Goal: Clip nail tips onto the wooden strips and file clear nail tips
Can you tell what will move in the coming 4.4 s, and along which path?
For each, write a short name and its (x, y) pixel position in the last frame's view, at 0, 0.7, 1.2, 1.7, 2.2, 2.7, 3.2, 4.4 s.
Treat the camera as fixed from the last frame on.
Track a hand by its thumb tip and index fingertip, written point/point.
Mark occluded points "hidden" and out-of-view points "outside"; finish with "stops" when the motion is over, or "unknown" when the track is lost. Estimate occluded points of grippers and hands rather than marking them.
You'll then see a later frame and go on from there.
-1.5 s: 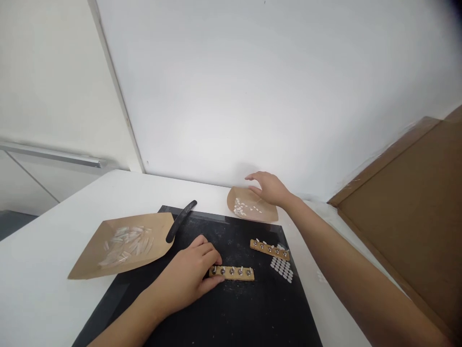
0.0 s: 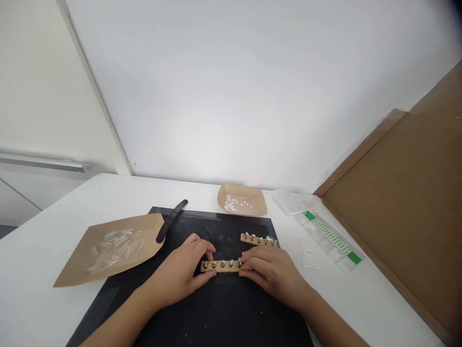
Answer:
left hand: (211, 270)/(214, 257) (212, 271)/(213, 260) (213, 270)/(214, 259) (212, 270)/(213, 260) (213, 270)/(213, 265) stops
right hand: (242, 273)/(243, 271) (242, 266)/(239, 264) (242, 263)/(238, 256) (242, 264)/(232, 261) (236, 271)/(225, 261) (230, 274)/(216, 262) (233, 266)/(216, 258) (230, 265)/(226, 247)

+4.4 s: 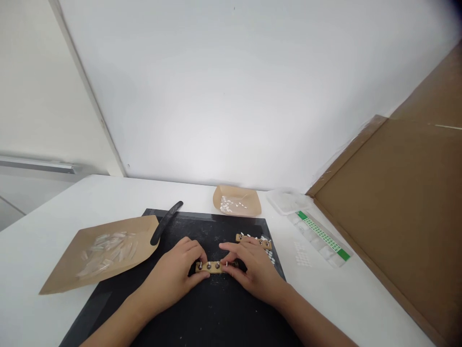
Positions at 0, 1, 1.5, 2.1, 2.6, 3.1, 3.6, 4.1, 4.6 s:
wooden strip with metal nail holders: (217, 267) (212, 258) (206, 246) stops
wooden strip with metal nail holders: (254, 241) (254, 241) (252, 242) (229, 282) stops
small clear sheet of white adhesive dots: (271, 256) (271, 256) (271, 256) (271, 256) (271, 256) (271, 256) (269, 246) (266, 250) (267, 252)
left hand: (207, 271)/(204, 267) (202, 260)/(203, 262) (197, 250)/(197, 245) (219, 299)/(224, 281) (217, 283)/(219, 280) (216, 283)/(218, 280) (214, 284)/(216, 280) stops
right hand: (225, 265)/(221, 247) (268, 244)/(263, 225) (264, 249)/(260, 228) (244, 294)/(247, 276) (245, 292)/(249, 282) (244, 291)/(249, 283) (269, 249)/(270, 253) (273, 264)/(274, 254) (273, 283)/(270, 248)

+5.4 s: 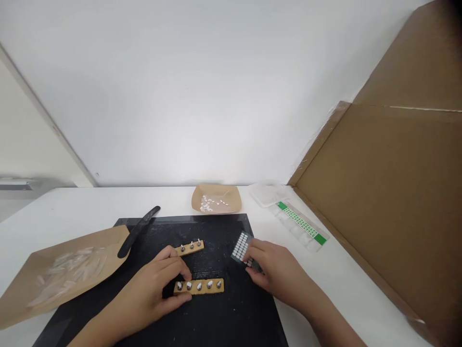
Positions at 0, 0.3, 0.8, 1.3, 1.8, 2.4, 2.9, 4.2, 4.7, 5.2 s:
larger clear sheet of white oval adhesive tabs: hidden hidden (260, 232) (237, 253) (219, 252) (224, 260) (220, 274) (220, 269) (221, 278) (220, 279)
left hand: (184, 289)/(188, 284) (184, 290)/(187, 284) (196, 278)/(202, 257) (227, 264)/(217, 244) (209, 253)/(211, 249) (217, 260)/(218, 254) (192, 258)/(207, 259) (210, 263)/(212, 269) (209, 269)/(211, 283) (208, 259)/(207, 273)
right hand: (253, 268)/(247, 266) (260, 244)/(258, 240) (279, 219)/(288, 228) (252, 236)/(262, 246) (247, 245)/(250, 238) (239, 250)/(243, 254) (244, 266)/(241, 274) (230, 278)/(229, 271) (237, 286)/(236, 271) (233, 278)/(232, 273)

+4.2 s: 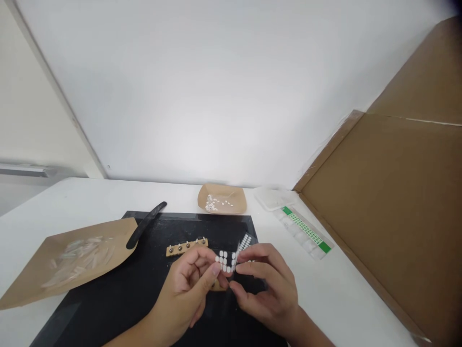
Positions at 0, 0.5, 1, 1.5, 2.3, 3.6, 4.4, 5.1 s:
larger clear sheet of white oval adhesive tabs: (228, 268) (229, 276) (228, 277) (227, 279) (232, 276) (225, 282) (225, 281) (237, 278)
left hand: (219, 261)/(218, 268) (217, 267)/(217, 281) (216, 257)/(213, 271) (214, 253)/(210, 267) (216, 251)/(211, 266) (218, 255)/(212, 268) (216, 250)/(209, 260) (220, 253)/(217, 263)
right hand: (236, 278)/(237, 271) (243, 286)/(244, 271) (239, 278)/(240, 272) (244, 272)/(237, 270) (250, 256)/(247, 257) (232, 269)/(222, 275) (242, 269)/(238, 272) (242, 238)/(244, 246)

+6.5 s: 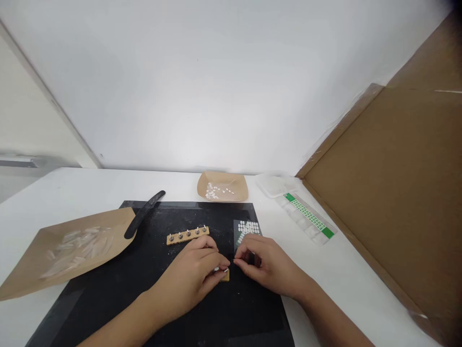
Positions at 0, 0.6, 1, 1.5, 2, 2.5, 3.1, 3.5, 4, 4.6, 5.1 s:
right hand: (239, 261)/(238, 264) (239, 269)/(238, 272) (239, 269)/(238, 271) (237, 273)/(237, 276) (239, 271)/(239, 273) (232, 276)/(234, 279) (231, 271)/(231, 278) (231, 271)/(229, 276) (230, 272)/(231, 280) (233, 274)/(237, 284) (227, 273)/(233, 273)

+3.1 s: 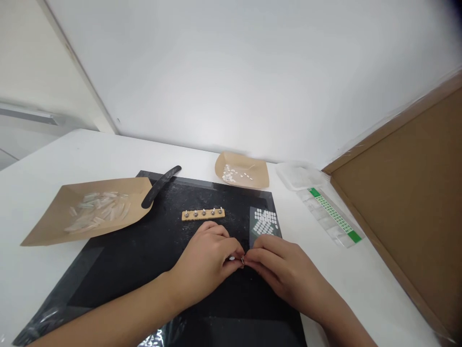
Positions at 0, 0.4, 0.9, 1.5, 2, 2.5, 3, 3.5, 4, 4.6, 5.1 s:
wooden strip with metal nail holders: (235, 259) (235, 260) (235, 259) (236, 259) (235, 259) (234, 258) (233, 259) (232, 258) (229, 256) (226, 257) (218, 253)
left hand: (242, 262)/(242, 261) (241, 262)/(242, 259) (240, 261)/(243, 261) (242, 262)/(243, 259) (242, 263)/(241, 260) (239, 261)/(241, 258) (235, 258)/(241, 261) (237, 264)/(242, 255) (229, 261)/(239, 255) (223, 261)/(228, 261) (219, 257)/(221, 252)
right hand: (251, 259)/(249, 265) (251, 259)/(247, 263) (249, 260)/(248, 267) (252, 262)/(254, 272) (246, 261)/(252, 261) (249, 261)/(252, 270) (248, 261)/(253, 272) (248, 262)/(251, 263) (246, 269)/(241, 252) (238, 264)/(235, 259) (238, 267)/(235, 256)

